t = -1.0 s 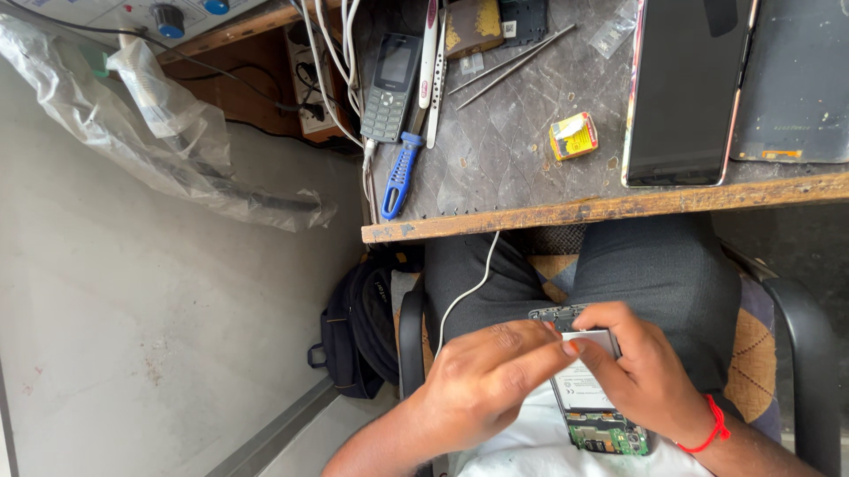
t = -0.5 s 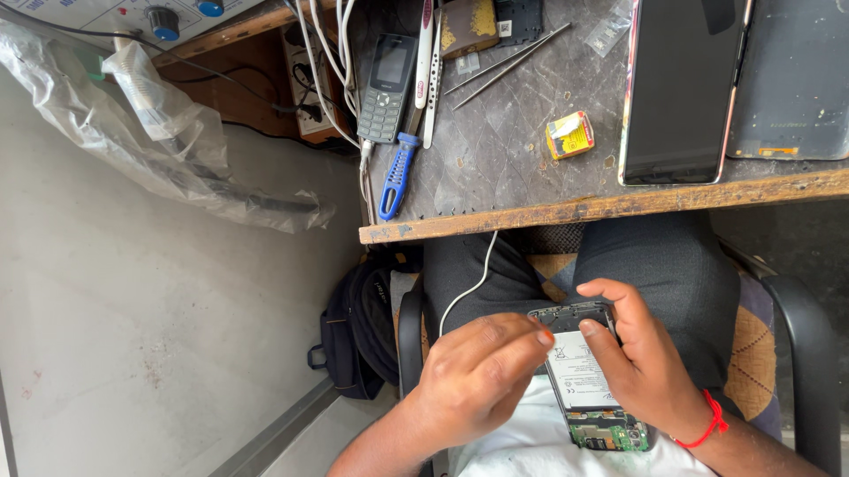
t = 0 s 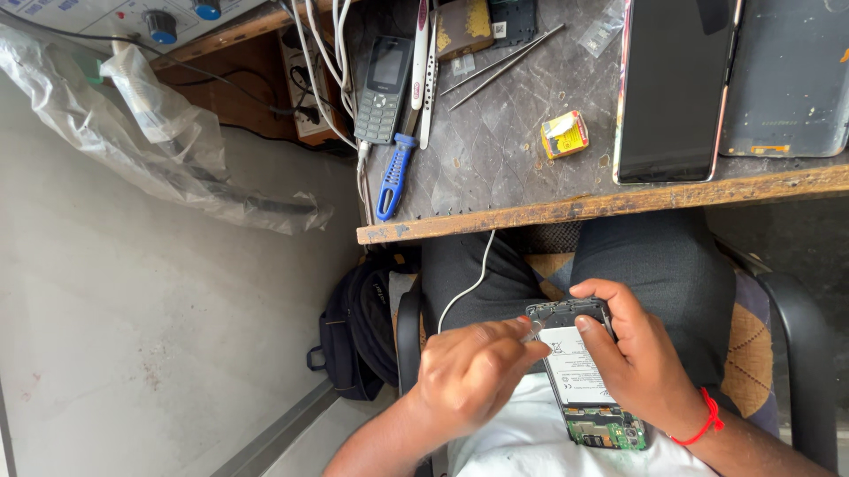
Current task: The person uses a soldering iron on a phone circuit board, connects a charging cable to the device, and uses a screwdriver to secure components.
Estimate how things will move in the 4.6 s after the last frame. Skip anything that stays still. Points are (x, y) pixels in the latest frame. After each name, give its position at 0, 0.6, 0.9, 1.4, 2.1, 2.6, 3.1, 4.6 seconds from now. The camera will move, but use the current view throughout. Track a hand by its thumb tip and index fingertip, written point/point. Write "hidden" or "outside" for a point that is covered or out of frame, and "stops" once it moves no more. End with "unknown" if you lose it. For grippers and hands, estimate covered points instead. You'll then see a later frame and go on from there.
small metal pry tool: (529, 338) hidden hidden hidden hidden (527, 339) (542, 338) (573, 346)
left hand: (552, 357)/(523, 351) (548, 361)/(530, 352) (547, 366)/(533, 353) (552, 362)/(529, 350) (546, 359)/(524, 349) (547, 356)/(505, 348) (562, 355)/(522, 349) (568, 373)/(586, 353)

